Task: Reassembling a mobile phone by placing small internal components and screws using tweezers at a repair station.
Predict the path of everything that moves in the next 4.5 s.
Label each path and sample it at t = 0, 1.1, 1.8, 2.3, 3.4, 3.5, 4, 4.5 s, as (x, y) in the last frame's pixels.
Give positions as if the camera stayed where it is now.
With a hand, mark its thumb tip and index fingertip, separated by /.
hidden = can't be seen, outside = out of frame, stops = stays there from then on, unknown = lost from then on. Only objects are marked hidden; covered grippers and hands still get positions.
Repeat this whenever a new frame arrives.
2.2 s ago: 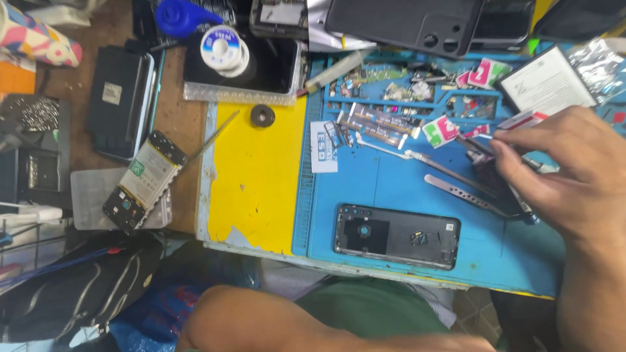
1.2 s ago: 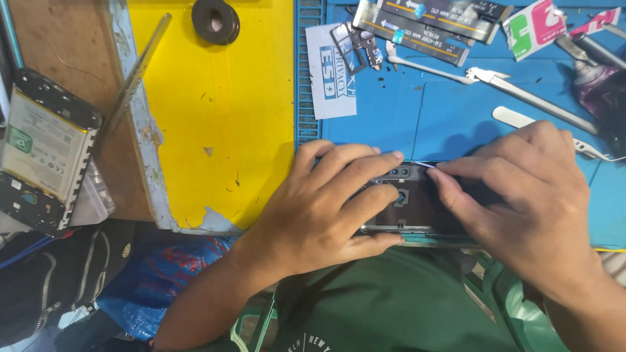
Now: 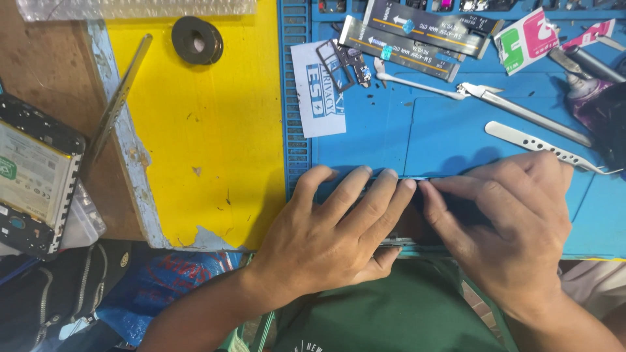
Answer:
left hand: (396, 237)/(406, 182) (405, 245)/(405, 184) (411, 249)/(409, 186) (408, 244)/(404, 191) (386, 213)/(390, 209) (387, 215)/(391, 208) (390, 215)/(396, 208) (368, 212)/(393, 206)
right hand: (422, 184)/(437, 186) (422, 183)/(438, 189) (424, 194)/(441, 187) (521, 153)/(535, 154) (533, 199)/(546, 197) (498, 216)/(515, 200) (443, 204)/(453, 195) (419, 183)/(439, 191)

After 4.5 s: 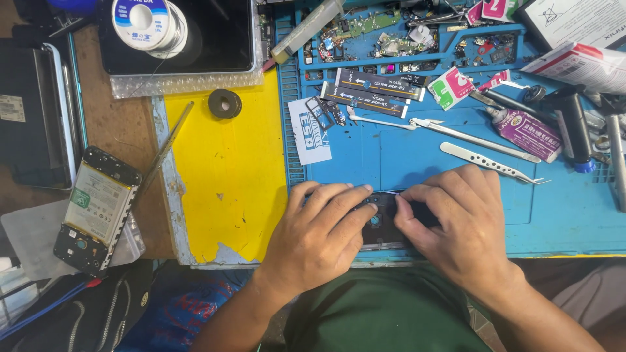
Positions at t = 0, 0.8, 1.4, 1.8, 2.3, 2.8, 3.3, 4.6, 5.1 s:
thin lavender side-button strip: (390, 192) (415, 208) (417, 205) (418, 204) (409, 204) (390, 194) (390, 187) (390, 185) (385, 186)
left hand: (354, 215)/(372, 209) (373, 222)/(369, 217) (372, 227)/(368, 221) (352, 219)/(351, 218) (326, 287)/(307, 293) (316, 265)/(321, 256) (364, 183)/(363, 188) (362, 171)/(363, 190) (367, 175)/(367, 186)
right hand: (395, 194)/(409, 197) (418, 207)/(430, 213) (422, 203)/(433, 211) (424, 202)/(432, 210) (412, 207)/(424, 208) (394, 205)/(415, 198) (397, 186)/(411, 186) (404, 186)/(413, 185) (508, 191)/(514, 190)

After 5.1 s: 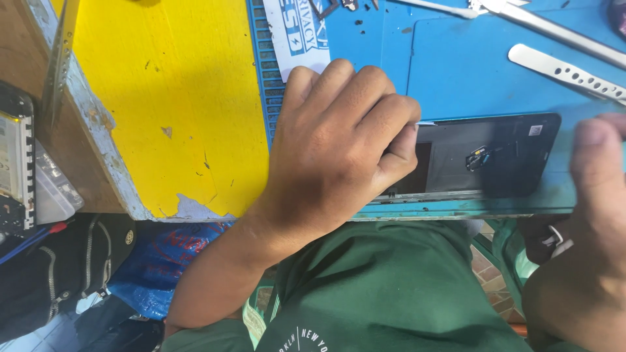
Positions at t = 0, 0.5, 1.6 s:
left hand: (393, 104)/(394, 122) (398, 111)/(403, 124) (406, 118)/(411, 127)

